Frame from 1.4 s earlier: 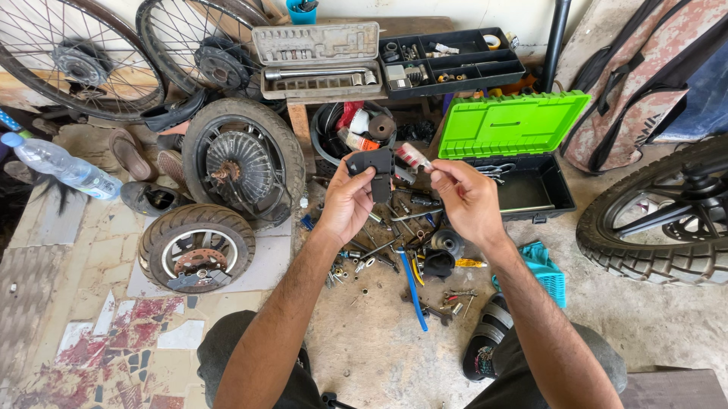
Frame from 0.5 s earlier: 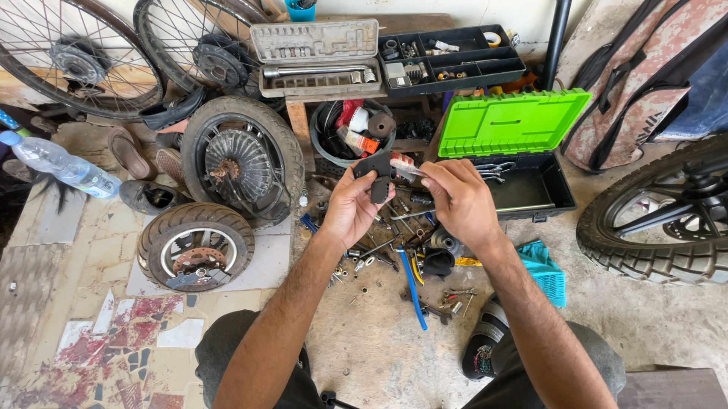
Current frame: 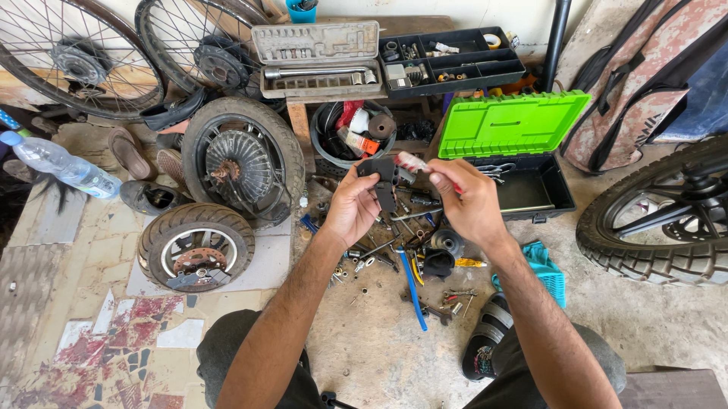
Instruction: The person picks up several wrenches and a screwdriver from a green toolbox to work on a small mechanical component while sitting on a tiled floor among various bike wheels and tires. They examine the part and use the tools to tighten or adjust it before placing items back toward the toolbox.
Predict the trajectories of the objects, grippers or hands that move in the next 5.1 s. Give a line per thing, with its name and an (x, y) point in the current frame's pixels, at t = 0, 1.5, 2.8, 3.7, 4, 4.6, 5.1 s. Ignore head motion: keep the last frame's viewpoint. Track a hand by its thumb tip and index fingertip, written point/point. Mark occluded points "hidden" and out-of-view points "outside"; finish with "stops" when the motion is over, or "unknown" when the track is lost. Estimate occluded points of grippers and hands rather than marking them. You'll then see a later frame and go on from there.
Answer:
black brake pad: (380, 175) (380, 189) (378, 193) (371, 180) (371, 175) (365, 165) (366, 163)
red and white toothbrush: (435, 174) (423, 196) (414, 212) (431, 183) (427, 184) (433, 185) (434, 178)
left hand: (374, 175)/(374, 161) (381, 200)/(378, 164) (372, 200)/(375, 177) (374, 190)/(364, 158) (375, 182)/(365, 165) (346, 162)/(357, 155) (347, 160)/(357, 152)
right hand: (433, 174)/(431, 163) (419, 198)/(413, 191) (404, 210)/(400, 206) (421, 185)/(420, 177) (420, 183)/(420, 174) (421, 185)/(419, 177) (425, 179)/(423, 170)

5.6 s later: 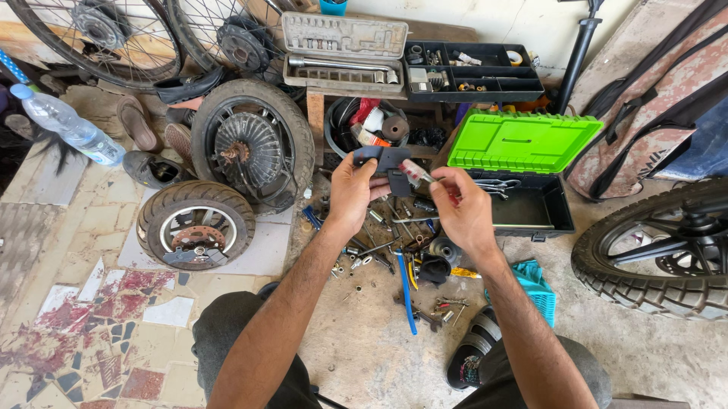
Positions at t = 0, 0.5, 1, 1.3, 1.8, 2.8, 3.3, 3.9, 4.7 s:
black brake pad: (386, 161) (399, 172) (400, 179) (387, 179) (396, 181) (394, 176) (392, 171) (386, 173) (393, 164)
red and white toothbrush: (438, 185) (441, 182) (436, 180) (418, 185) (433, 179) (425, 181) (424, 173) (412, 183) (409, 203)
left hand: (373, 160)/(379, 155) (387, 174)/(393, 168) (403, 181)/(401, 178) (393, 176)/(393, 173) (403, 182)/(398, 179) (388, 170)/(392, 172) (386, 167)/(390, 171) (380, 165)/(381, 171) (383, 166)/(389, 170)
right hand: (431, 187)/(435, 176) (420, 187)/(429, 187) (425, 182)/(432, 183) (420, 188)/(422, 183) (428, 178)/(432, 174) (426, 181)/(429, 177) (423, 179)/(427, 174) (413, 188)/(414, 182) (404, 208)/(403, 198)

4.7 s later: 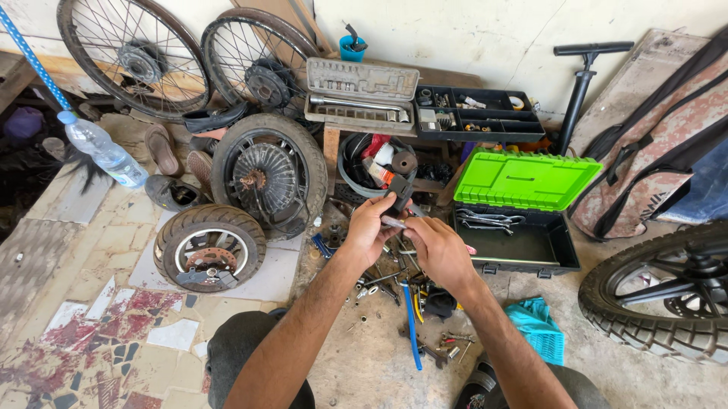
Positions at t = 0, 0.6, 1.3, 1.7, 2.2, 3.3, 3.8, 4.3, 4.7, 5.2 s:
black brake pad: (399, 193) (401, 202) (395, 196) (420, 217) (422, 223) (422, 225) (426, 228) (422, 222) (423, 210) (423, 204)
red and white toothbrush: (414, 229) (435, 241) (452, 213) (455, 213) (455, 220) (448, 243) (454, 234) (444, 226) (446, 221) (460, 211)
left hand: (390, 194)/(395, 198) (397, 202)/(393, 201) (392, 195)/(392, 188) (416, 216)/(423, 207) (418, 222)/(424, 215) (423, 233)/(430, 230) (424, 232)/(426, 230) (425, 227)/(424, 225) (422, 217)/(421, 215) (422, 207)/(421, 209)
right hand: (409, 234)/(408, 225) (404, 231)/(406, 221) (450, 218)/(454, 212) (458, 220)/(456, 216) (459, 227)/(455, 224) (449, 249)/(448, 246) (455, 239)/(451, 238) (447, 228)/(448, 223) (448, 223)/(449, 218) (439, 200)/(439, 199)

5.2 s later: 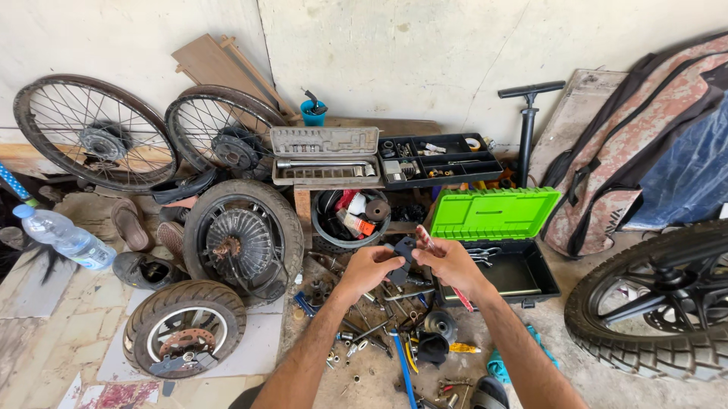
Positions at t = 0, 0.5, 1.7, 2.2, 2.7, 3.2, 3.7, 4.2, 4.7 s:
black brake pad: (403, 257) (401, 193) (395, 181) hidden hidden hidden hidden hidden hidden
red and white toothbrush: (440, 259) (424, 208) (411, 204) (410, 294) (416, 304) (412, 291) (414, 283) stops
black cloth: (431, 348) (431, 348) (431, 348) (431, 348) (431, 348) (431, 348) (417, 341) (408, 328) (393, 287)
left hand: (402, 261)/(401, 261) (382, 230)/(379, 228) (377, 236)/(377, 237) (370, 286)/(364, 283) (368, 315)/(363, 311) (380, 312)/(382, 297) (381, 305)/(383, 296) (384, 316)/(386, 301) (388, 294)/(387, 292)
right hand: (418, 252)/(417, 250) (418, 197)/(417, 200) (408, 194)/(410, 203) (398, 287)/(396, 288) (409, 328)/(403, 322) (414, 327)/(408, 316) (421, 357)/(416, 333) (410, 330)/(407, 324) (394, 292)/(394, 290)

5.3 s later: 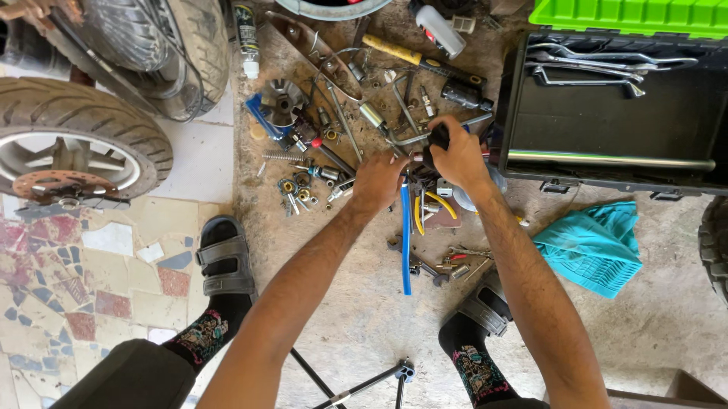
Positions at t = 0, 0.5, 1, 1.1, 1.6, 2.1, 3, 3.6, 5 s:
black cloth: (438, 141) (412, 171) (411, 168) (412, 168) (402, 159) (409, 145) (341, 138) (326, 151) (433, 192)
dark-handled screwdriver with red collar: (307, 134) (307, 134) (307, 134) (307, 134) (307, 134) (307, 134) (294, 94) (318, 111) (318, 111)
left hand: (399, 181)/(405, 160) (366, 173)/(369, 158) (346, 156)/(362, 144) (347, 157)/(361, 143) (360, 171)/(350, 141) (350, 182)/(351, 148) (310, 144)/(301, 113) (297, 144)/(315, 99) (391, 218)/(418, 209)
right hand: (435, 144)/(434, 127) (421, 177)/(412, 165) (425, 177)/(413, 162) (425, 175)/(413, 160) (409, 168)/(400, 146) (404, 144)/(415, 116) (349, 146)/(349, 130) (336, 164)/(334, 136) (439, 195)/(436, 177)

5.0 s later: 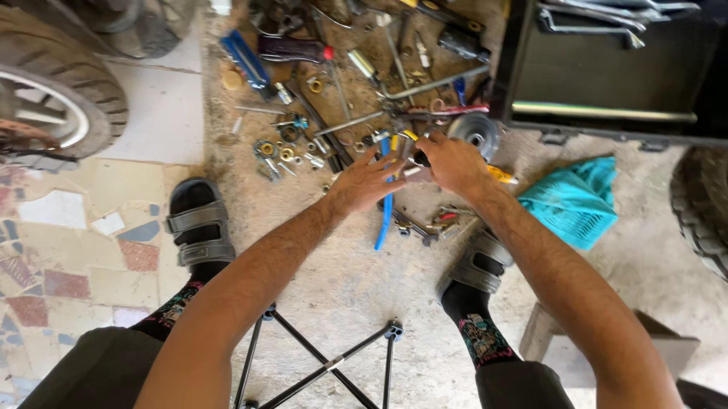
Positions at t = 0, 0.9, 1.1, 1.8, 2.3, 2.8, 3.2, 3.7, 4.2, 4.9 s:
black cloth: (422, 157) (450, 166) (447, 167) (449, 183) (633, 180) outside outside outside outside outside
silver hex key: hidden hidden hidden (413, 168) (591, 155) outside hidden hidden hidden hidden
blue hose: (387, 204) (383, 247) stops
left hand: (376, 192)/(403, 181) (393, 171)/(384, 155) (392, 169)/(381, 161) (421, 166)/(420, 164) (592, 166)/(599, 148) outside outside unknown
right hand: (426, 165)/(422, 147) (442, 175)/(444, 155) (436, 175)/(441, 155) (455, 157)/(451, 156) (723, 156)/(636, 135) outside outside unknown

